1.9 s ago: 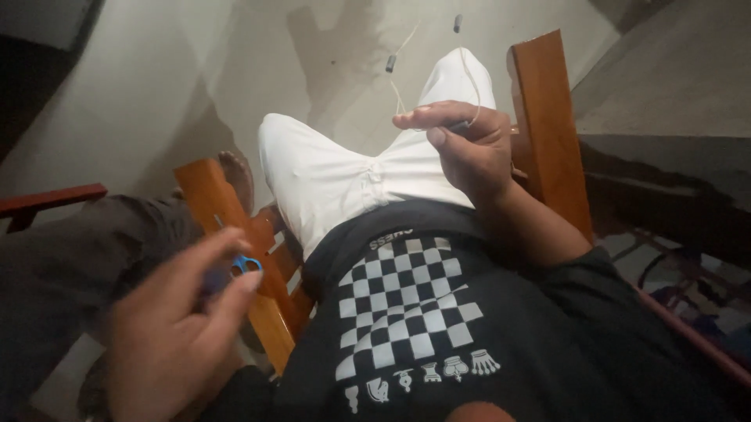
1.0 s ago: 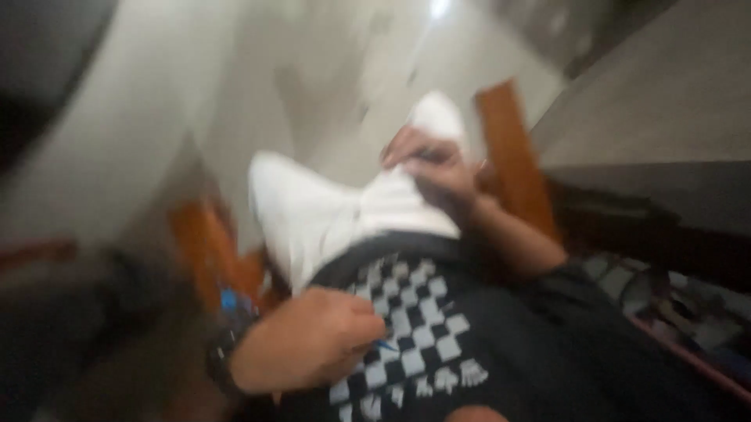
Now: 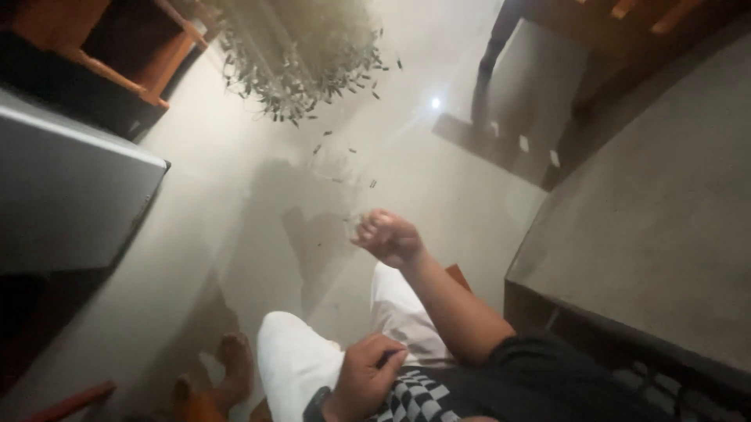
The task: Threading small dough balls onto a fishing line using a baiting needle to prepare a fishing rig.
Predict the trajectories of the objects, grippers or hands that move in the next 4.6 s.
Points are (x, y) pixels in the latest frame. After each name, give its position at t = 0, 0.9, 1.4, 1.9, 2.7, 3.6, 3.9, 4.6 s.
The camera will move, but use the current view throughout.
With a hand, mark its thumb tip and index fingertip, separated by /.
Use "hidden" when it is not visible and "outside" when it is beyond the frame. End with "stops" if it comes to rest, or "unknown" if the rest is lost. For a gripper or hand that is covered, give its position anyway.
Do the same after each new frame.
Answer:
blue plastic netting needle: (384, 359) (425, 325) (413, 340) (333, 301) (360, 301) (374, 293) (373, 289) (304, 347)
white line with small sinker weights: (358, 229) (372, 206) (372, 221) (321, 193) (323, 182) (322, 182) (321, 181) (337, 183)
left hand: (404, 352)/(404, 354) (442, 321)/(438, 326) (428, 327)/(430, 327) (353, 289)/(355, 287) (374, 294)/(373, 283) (389, 285)/(388, 276) (387, 283)/(386, 274) (312, 334)/(317, 316)
right hand: (380, 224)/(388, 229) (384, 200)/(388, 209) (375, 215)/(376, 221) (323, 189)/(325, 198) (323, 172)/(326, 183) (321, 177)/(326, 186) (324, 172)/(323, 183) (338, 172)/(339, 181)

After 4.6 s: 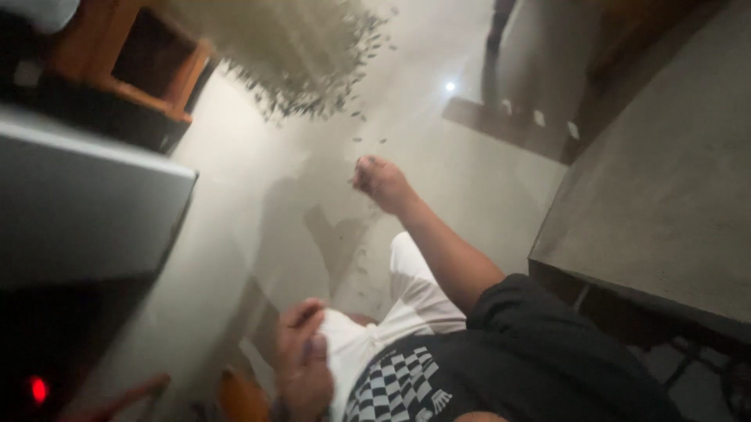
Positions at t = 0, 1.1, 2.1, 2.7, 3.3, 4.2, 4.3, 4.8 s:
blue-handled scissors: hidden hidden (282, 345) (281, 336) (266, 350) outside stops
blue plastic netting needle: (310, 348) hidden hidden hidden hidden hidden hidden (234, 384)
white line with small sinker weights: (358, 171) (400, 227) (307, 297) (309, 295) (310, 283) (292, 312) (291, 324) (267, 380)
left hand: (318, 338)/(324, 319) (184, 383)/(176, 383) (291, 349)/(284, 336) (286, 339)/(281, 329) (278, 358)/(266, 345) outside outside (242, 369)/(261, 356)
right hand: (361, 160)/(359, 169) (431, 230)/(430, 233) (313, 295)/(312, 300) (311, 292)/(307, 294) (319, 277)/(327, 276) (299, 298)/(314, 307) (297, 311)/(300, 316) (297, 349)/(270, 354)

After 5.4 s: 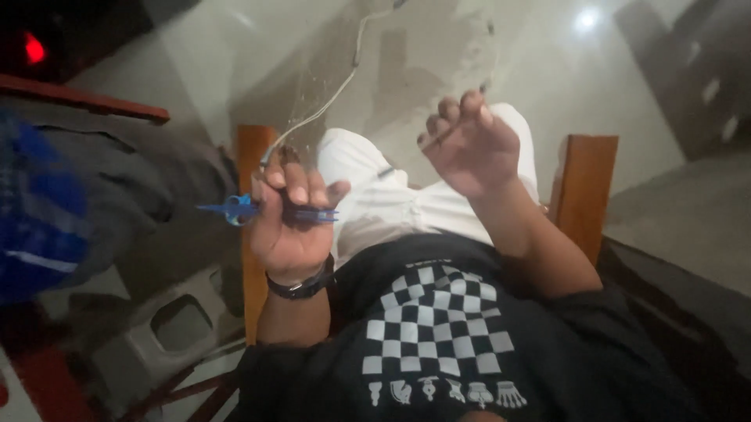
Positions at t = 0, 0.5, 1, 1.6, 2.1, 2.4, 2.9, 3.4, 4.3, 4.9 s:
blue plastic netting needle: (272, 212) (243, 215) (234, 216) (309, 248) (322, 222) (355, 177) (360, 162) (358, 145) (397, 68) (501, 31)
white line with small sinker weights: (383, 175) (349, 210) (337, 213) (407, 263) (438, 228) (467, 193) (470, 188) (451, 183) (494, 142) (505, 151)
left hand: (263, 192)/(279, 185) (235, 196)/(245, 186) (223, 195)/(232, 186) (308, 240)/(327, 240) (330, 207)/(342, 200) (365, 151)/(379, 153) (374, 139)/(383, 138) (368, 117)/(382, 116) (382, 23)/(447, 39) (407, 103)/(396, 97)
right hand: (484, 117)/(475, 107) (451, 163)/(425, 159) (441, 178)/(417, 166) (384, 147)/(365, 125) (505, 53)/(457, 81) (522, 103)/(487, 113) (529, 136)/(501, 120) (513, 133)/(477, 114) (512, 122)/(501, 88) (535, 161)/(520, 115)

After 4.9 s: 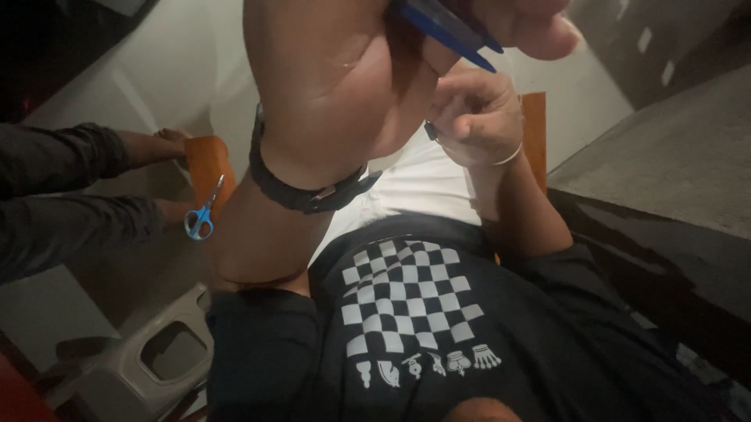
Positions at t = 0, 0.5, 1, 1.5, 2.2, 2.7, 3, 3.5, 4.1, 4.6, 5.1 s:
blue plastic netting needle: (422, 14) (347, 2) (397, 108) (375, 72) (406, 113) (373, 154) (376, 172) (379, 154) (382, 162) (396, 164) (391, 187)
white line with small sinker weights: (432, 131) (434, 130) (459, 96) (456, 78) (460, 95) (441, 127) (443, 139) (442, 139) (437, 142) (438, 151) (433, 155)
left hand: (346, 98)/(333, 94) (394, 95)/(421, 102) (439, 87)/(460, 64) (450, 57)/(452, 25) (459, 93)/(455, 93) (426, 124)/(424, 117) (437, 140)/(433, 126) (432, 119)/(428, 109) (430, 122)/(424, 108) (440, 130)/(437, 119) (434, 149)/(431, 138)
right hand: (461, 136)/(438, 94) (447, 110)/(442, 111) (474, 101)/(462, 99) (469, 111)/(461, 106) (474, 107)/(458, 81) (461, 117)/(447, 100) (467, 120)/(442, 101) (461, 123)/(439, 102) (457, 127)/(434, 103) (459, 125)/(438, 110) (431, 138)/(425, 140)

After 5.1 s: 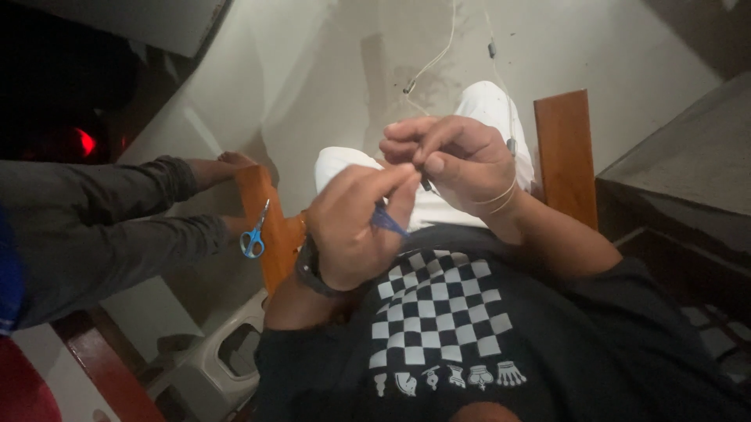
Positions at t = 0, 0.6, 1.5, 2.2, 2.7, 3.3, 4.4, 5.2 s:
blue plastic netting needle: (379, 218) (377, 194) (346, 162) (425, 161) (513, 246) (426, 249) (322, 164) (285, 243)
white line with small sinker weights: (426, 179) (430, 183) (430, 182) (462, 167) (441, 160) (445, 170) stops
left hand: (418, 178)/(415, 168) (382, 198)/(396, 172) (312, 169)/(337, 141) (440, 182)/(435, 132) (559, 281)/(554, 282) (434, 237)/(409, 204) (313, 174)/(294, 159) (300, 250)/(307, 245)
right hand: (427, 160)/(424, 162) (440, 167)/(435, 165) (444, 170)/(437, 172) (440, 171)/(426, 152) (451, 149)/(444, 148) (472, 158)/(464, 162) (460, 160)/(453, 162) (451, 152)/(447, 159)

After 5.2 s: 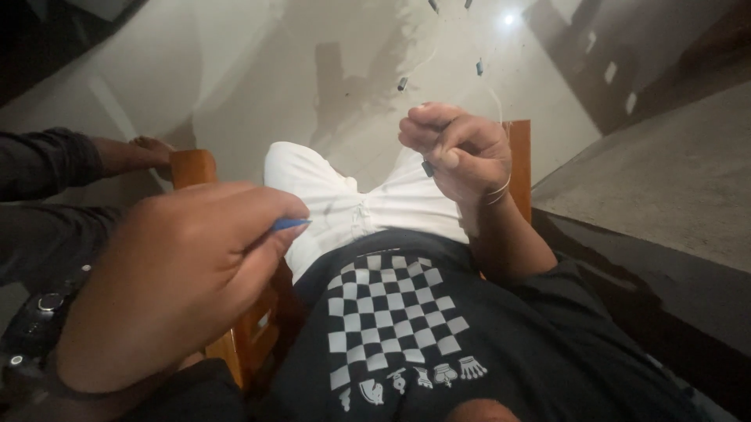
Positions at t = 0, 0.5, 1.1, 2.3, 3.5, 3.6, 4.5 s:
blue plastic netting needle: (278, 225) (274, 287) (380, 266) (410, 145) (503, 258) (488, 270) (366, 151)
left hand: (297, 233)/(300, 230) (292, 299)/(306, 279) (404, 272)/(412, 270) (356, 126)/(376, 150) (524, 302)/(531, 299) (498, 307)/(505, 294) (364, 159)/(369, 135)
right hand: (439, 154)/(437, 160) (441, 158)/(437, 159) (432, 178)/(427, 175) (440, 176)/(431, 180) (444, 174)/(435, 174) stops

